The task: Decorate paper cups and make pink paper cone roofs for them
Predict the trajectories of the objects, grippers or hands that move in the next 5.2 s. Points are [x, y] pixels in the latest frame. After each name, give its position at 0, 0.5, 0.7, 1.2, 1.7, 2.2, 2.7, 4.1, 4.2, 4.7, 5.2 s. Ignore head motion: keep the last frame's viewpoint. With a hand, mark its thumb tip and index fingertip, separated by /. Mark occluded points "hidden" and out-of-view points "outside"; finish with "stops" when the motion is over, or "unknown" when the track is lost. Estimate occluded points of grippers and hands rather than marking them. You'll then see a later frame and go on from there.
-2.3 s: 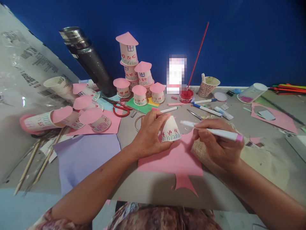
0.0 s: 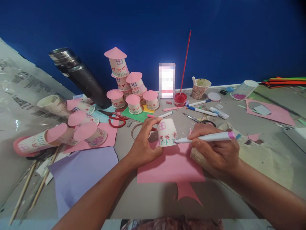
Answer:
white marker with pink end: [206, 138] [205, 138] [210, 134] [204, 140] [203, 138] [202, 140] [203, 140] [204, 143] [203, 145] [200, 145] [202, 143]
left hand: [160, 146]/[164, 120] [160, 145]/[164, 120] [160, 145]/[164, 120] [161, 145]/[166, 122] [161, 146]/[166, 123] [163, 146]/[166, 123] [164, 146]/[167, 123] [171, 147]/[167, 124] stops
right hand: [193, 139]/[188, 142] [192, 139]/[189, 145] [196, 135]/[193, 139] [189, 141]/[188, 148] [191, 139]/[190, 146] [189, 142]/[185, 147] [188, 142]/[187, 147] [189, 146]/[187, 150] [188, 147]/[186, 153] [186, 147]/[182, 151] [187, 145]/[185, 151]

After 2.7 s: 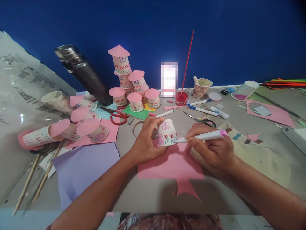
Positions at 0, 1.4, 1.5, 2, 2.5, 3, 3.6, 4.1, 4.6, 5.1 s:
white paper cup with flower and window drawings: [167, 133] [167, 134] [167, 135] [167, 135] [167, 135] [168, 126] [172, 129] [171, 134] [163, 123] [165, 125]
white marker with pink end: [203, 137] [204, 139] [203, 141] [200, 141] [202, 139] [209, 114] [190, 123] [187, 124] [215, 115] [211, 125]
left hand: [165, 143]/[168, 120] [171, 144]/[168, 120] [173, 144]/[169, 121] [173, 145]/[168, 121] [173, 145]/[169, 121] [164, 140]/[161, 115] [176, 150]/[166, 119] [170, 150]/[170, 120] [168, 138]/[156, 114] [171, 138]/[157, 115]
right hand: [189, 138]/[187, 143] [189, 141]/[188, 145] [188, 142]/[186, 148] [186, 143]/[182, 147] [188, 140]/[186, 146] [201, 113]/[195, 109] [179, 148]/[180, 115] [175, 155]/[178, 120] [212, 112]/[199, 114] [203, 126]/[196, 129]

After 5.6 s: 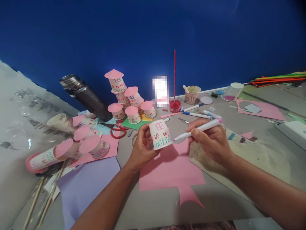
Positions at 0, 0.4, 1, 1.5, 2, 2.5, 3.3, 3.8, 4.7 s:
white marker with pink end: [198, 130] [198, 129] [201, 126] [199, 132] [198, 134] [197, 133] [197, 120] [199, 118] [203, 100]
left hand: [166, 147]/[153, 126] [166, 148]/[153, 126] [165, 148]/[153, 126] [164, 150]/[155, 128] [165, 150]/[156, 129] [163, 150]/[156, 128] [164, 150]/[157, 128] [168, 149]/[156, 127] [167, 143]/[160, 128]
right hand: [191, 130]/[188, 136] [189, 130]/[188, 141] [194, 124]/[190, 131] [189, 132]/[188, 137] [187, 134]/[186, 140] [186, 134]/[187, 141] [194, 111]/[194, 120] [196, 113]/[195, 118] [198, 89]/[200, 99]

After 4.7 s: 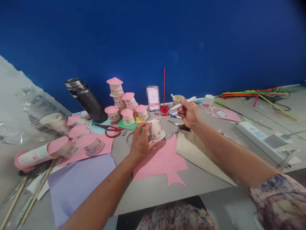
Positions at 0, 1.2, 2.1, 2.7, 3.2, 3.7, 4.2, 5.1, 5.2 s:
white paper cup with flower and window drawings: [157, 130] [165, 127] [167, 124] stops
white marker with pink end: [184, 103] [185, 112] [190, 109] [189, 111] [185, 110] [181, 110] [168, 122] [166, 126] [167, 125]
small pink marker cap: [156, 114] [156, 114] [156, 114] hidden hidden hidden [152, 120] [155, 125] [156, 124]
left hand: [158, 139]/[152, 123] [162, 133]/[167, 124] [153, 117]/[154, 119] [147, 114]/[148, 117] [144, 118]/[146, 121] unknown
right hand: [180, 95]/[182, 102] [186, 101]/[186, 110] [191, 102]/[188, 110] [188, 103]/[187, 110] [189, 102]/[186, 108] [183, 109]/[181, 109] [169, 121]/[169, 122] [167, 125]/[165, 128] [167, 125]/[166, 128]

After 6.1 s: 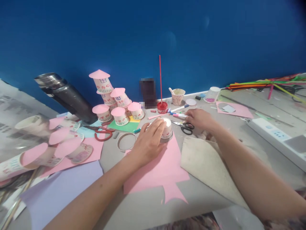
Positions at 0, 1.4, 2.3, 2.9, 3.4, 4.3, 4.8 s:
white paper cup with flower and window drawings: [166, 129] [149, 133] [150, 134] [164, 119] [165, 125] stops
pink paper sheet with curved cutouts: [159, 167] [159, 167] [159, 167] [159, 167] [159, 167] [160, 167] [162, 175]
left hand: [162, 142]/[169, 124] [142, 144]/[138, 125] [151, 150]/[143, 128] [142, 138]/[136, 130] [143, 141]/[140, 132] [162, 162]/[163, 149] [171, 195]/[165, 157]
right hand: [189, 118]/[186, 119] [190, 114]/[189, 113] [170, 131]/[166, 113] [170, 125]/[167, 109] [183, 117]/[175, 106] [191, 112]/[190, 114] [201, 95]/[199, 98]

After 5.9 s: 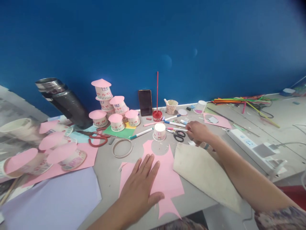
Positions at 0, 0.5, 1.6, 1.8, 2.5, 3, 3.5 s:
white paper cup with flower and window drawings: [160, 132] [160, 132] [160, 132] [160, 132] [161, 130] [144, 172] [113, 205]
white marker with pink end: [179, 130] [180, 127] [186, 153] [210, 125] [188, 121] [177, 134] [175, 141]
small pink marker cap: [170, 128] [172, 124] [137, 173] [105, 171] [105, 165] [105, 161] [105, 161]
left hand: [163, 194]/[160, 163] [165, 197]/[159, 163] [134, 171]/[129, 188] [109, 167]/[106, 180] [166, 136]/[162, 123] [144, 179]/[140, 161] [108, 217]/[101, 193]
right hand: [189, 131]/[187, 131] [189, 130]/[188, 132] [186, 143]/[185, 156] [203, 115]/[203, 126] [188, 112]/[181, 121] [171, 134]/[168, 133] [172, 138]/[168, 135]

